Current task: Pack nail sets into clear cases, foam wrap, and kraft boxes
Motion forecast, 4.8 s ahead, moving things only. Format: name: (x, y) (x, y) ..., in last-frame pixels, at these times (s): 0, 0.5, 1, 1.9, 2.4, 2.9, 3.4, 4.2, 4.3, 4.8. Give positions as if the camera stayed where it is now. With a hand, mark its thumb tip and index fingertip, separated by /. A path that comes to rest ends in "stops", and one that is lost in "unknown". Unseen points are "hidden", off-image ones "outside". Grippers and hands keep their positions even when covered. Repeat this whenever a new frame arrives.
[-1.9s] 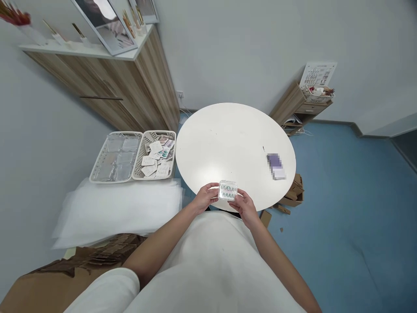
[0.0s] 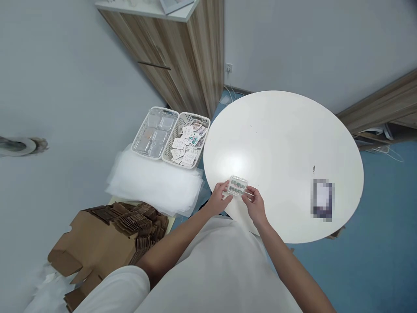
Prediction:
clear plastic case with nail set: (237, 187) (217, 163) (216, 154) stops
left hand: (232, 196)/(230, 181) (214, 170)/(210, 159) (213, 165)/(210, 154) (215, 166)/(211, 154) (212, 176)/(211, 165) (203, 211)/(200, 201) (174, 220)/(173, 206) (157, 181)/(159, 181) (158, 180)/(159, 180) (162, 180)/(165, 181)
right hand: (244, 195)/(246, 188) (219, 169)/(224, 162) (216, 161)/(223, 154) (217, 163)/(227, 156) (222, 176)/(228, 168) (233, 195)/(233, 190) (196, 203)/(198, 196) (165, 188)/(170, 176) (165, 186)/(170, 174) (169, 195)/(163, 183)

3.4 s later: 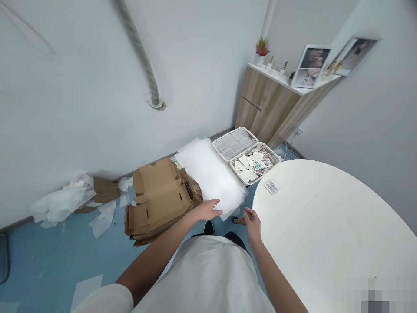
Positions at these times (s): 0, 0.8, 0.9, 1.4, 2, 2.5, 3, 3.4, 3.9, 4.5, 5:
white foam wrap sheet: (211, 176) (211, 176) (211, 176) (206, 169) (209, 167) (224, 181) (260, 225) (289, 247) (304, 247) (311, 245) (310, 247)
left hand: (223, 212)/(221, 201) (221, 174)/(216, 175) (221, 174)/(216, 175) (219, 176)/(218, 178) (215, 175)/(214, 179) (218, 188)/(216, 181) unknown
right hand: (245, 212)/(246, 208) (221, 183)/(225, 177) (220, 182)/(225, 175) (215, 190)/(216, 178) (217, 178)/(218, 171) (240, 190)/(233, 181) (285, 250)/(285, 231) (319, 291)/(324, 276) (315, 282)/(325, 274) (301, 278)/(308, 265) (301, 275)/(309, 264)

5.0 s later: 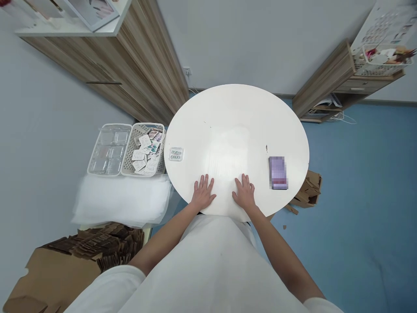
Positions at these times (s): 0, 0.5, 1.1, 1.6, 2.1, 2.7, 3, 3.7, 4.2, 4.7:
clear plastic case with nail set: (176, 154) (176, 154) (176, 155) (180, 157) (213, 175) (227, 185) (225, 189) stops
white foam wrap sheet: (226, 170) (226, 170) (226, 170) (226, 170) (226, 170) (226, 170) (226, 170) (226, 179) (225, 175) (226, 170)
left hand: (214, 195)/(213, 180) (185, 179)/(177, 167) (170, 160)/(168, 154) (172, 160)/(175, 157) (205, 181)/(208, 175) (222, 196)/(224, 187) (222, 200)/(222, 189) (213, 207)/(215, 203) (209, 198)/(212, 198) (207, 189)/(209, 187)
right hand: (235, 192)/(236, 180) (210, 187)/(210, 176) (180, 159)/(183, 154) (185, 160)/(185, 157) (217, 186)/(218, 178) (235, 196)/(233, 187) (234, 200)/(233, 190) (232, 204)/(231, 206) (236, 206)/(234, 206) (238, 199)/(236, 196)

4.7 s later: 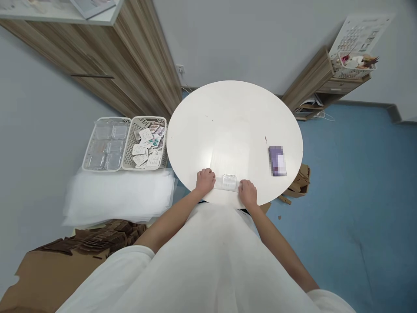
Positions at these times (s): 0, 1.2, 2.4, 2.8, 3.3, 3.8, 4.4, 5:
white foam wrap sheet: (230, 161) (228, 171) (229, 166) (230, 167) (226, 175) (225, 172) stops
left hand: (213, 179)/(215, 178) (224, 194)/(225, 190) (214, 178)/(220, 170) (223, 190)/(229, 178) (224, 196)/(225, 190) (214, 177)/(211, 180) (210, 172)/(207, 174) (227, 195)/(233, 182)
right hand: (242, 187)/(240, 185) (232, 195)/(231, 190) (241, 182)/(233, 178) (232, 190)/(231, 180) (232, 196)/(230, 191) (233, 177)/(232, 177) (241, 175)/(240, 171) (237, 180)/(241, 175)

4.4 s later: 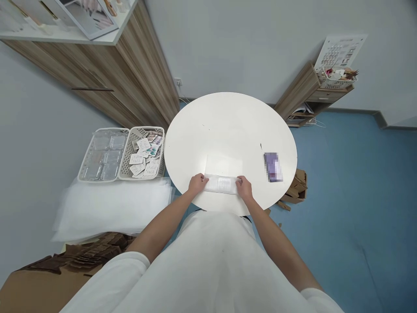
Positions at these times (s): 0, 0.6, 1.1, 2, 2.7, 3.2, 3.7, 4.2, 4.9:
white foam wrap sheet: (222, 177) (221, 179) (224, 180) (223, 183) (213, 184) (220, 183) (221, 182) (221, 182) (221, 192)
left hand: (207, 180)/(204, 182) (224, 202)/(230, 189) (221, 202)/(225, 187) (220, 207)/(229, 195) (204, 190)/(197, 186) (214, 194)/(214, 194) (219, 199)/(221, 195) (221, 199)/(223, 189) (217, 206)/(218, 192)
right hand: (238, 182)/(237, 178) (234, 187)/(238, 181) (235, 188)/(240, 185) (236, 193)/(234, 186) (222, 197)/(222, 186) (221, 197)/(221, 186) (223, 191)/(222, 187) (223, 201)/(222, 188) (225, 203)/(224, 202)

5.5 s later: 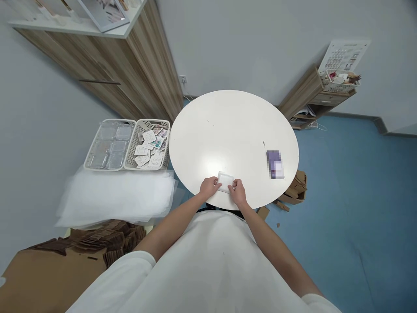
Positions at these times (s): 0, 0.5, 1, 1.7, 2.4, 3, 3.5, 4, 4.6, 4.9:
white foam wrap sheet: (225, 183) (224, 181) (223, 179) (184, 151) (181, 147) stops
flat kraft box blank: (52, 278) (52, 278) (52, 278) (52, 278) (52, 278) (52, 278) (52, 278) (52, 278) (41, 305) (26, 312)
left hand: (221, 184)/(219, 181) (217, 185)/(216, 183) (216, 186)/(214, 179) (184, 164)/(180, 156) (183, 161)/(176, 150) (184, 179)/(183, 171) (166, 218)/(164, 208) (87, 302)/(82, 289) (93, 305)/(89, 294) (82, 307)/(95, 297)
right hand: (230, 186)/(233, 182) (232, 192)/(233, 183) (228, 190)/(227, 181) (185, 158)/(190, 151) (183, 155)/(188, 148) (198, 182)/(197, 176) (192, 207)/(188, 202) (122, 245)/(111, 240) (101, 270)/(95, 265) (90, 290)/(90, 283)

